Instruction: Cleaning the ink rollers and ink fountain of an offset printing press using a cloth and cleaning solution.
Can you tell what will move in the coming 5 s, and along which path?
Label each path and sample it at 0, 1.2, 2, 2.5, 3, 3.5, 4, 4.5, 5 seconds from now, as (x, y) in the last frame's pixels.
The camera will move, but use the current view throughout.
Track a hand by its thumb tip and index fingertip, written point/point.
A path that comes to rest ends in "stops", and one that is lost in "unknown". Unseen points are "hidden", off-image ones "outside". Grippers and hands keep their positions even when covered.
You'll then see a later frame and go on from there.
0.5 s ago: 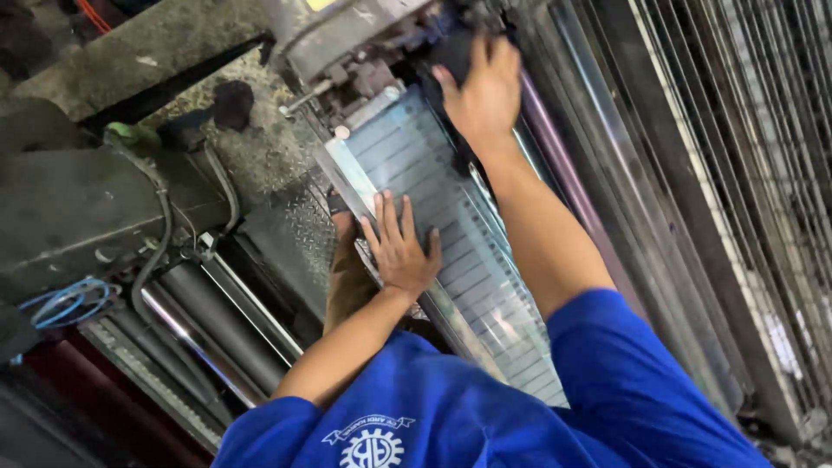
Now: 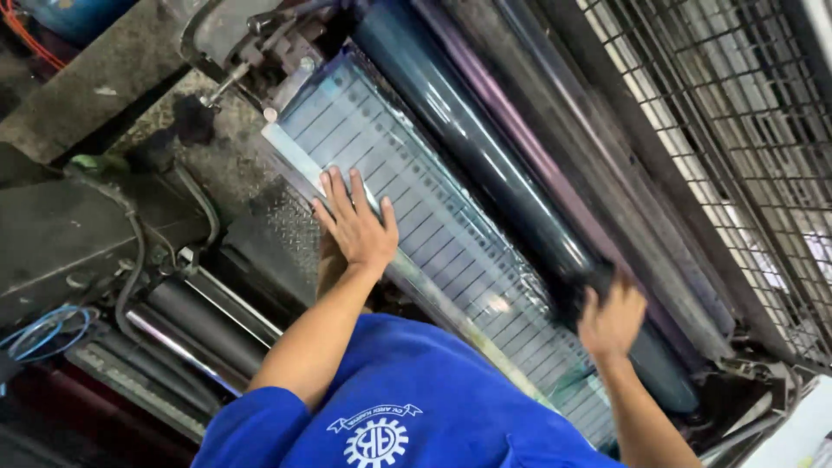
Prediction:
dark cleaning cloth: (591, 291) (650, 355) (640, 340) (631, 329) (621, 327) (619, 321) (621, 321) (625, 321) (644, 329)
right hand: (579, 280)/(616, 253) (668, 352)/(681, 351) (643, 327)/(664, 322) (615, 305)/(637, 307) (607, 299)/(626, 298) (605, 293)/(621, 292) (610, 293)/(622, 293) (609, 293)/(624, 292) (645, 318)/(668, 317)

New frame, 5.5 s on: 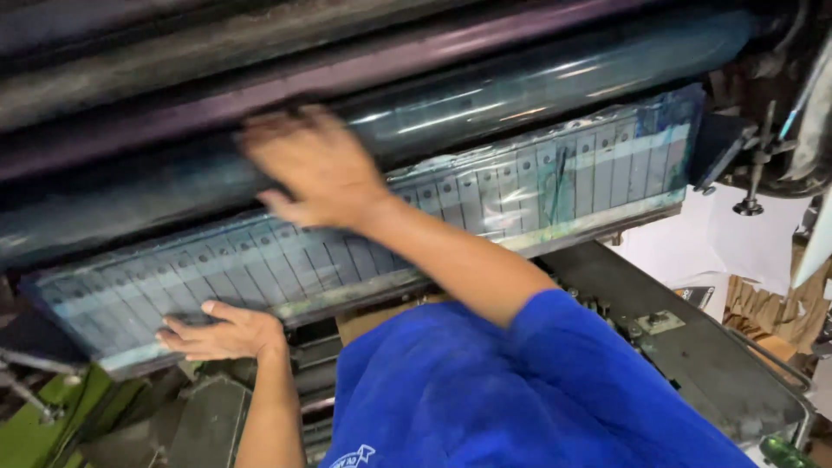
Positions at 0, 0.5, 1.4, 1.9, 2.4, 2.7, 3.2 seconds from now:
dark cleaning cloth: (286, 166) (650, 118) (424, 315) (426, 312) (423, 314) (425, 314) (431, 315)
right hand: (274, 203)/(258, 141) (702, 69)/(661, 90) (421, 302)/(429, 290) (423, 301)/(430, 288) (420, 301)/(426, 290) (421, 302)/(428, 291) (429, 299)/(437, 292)

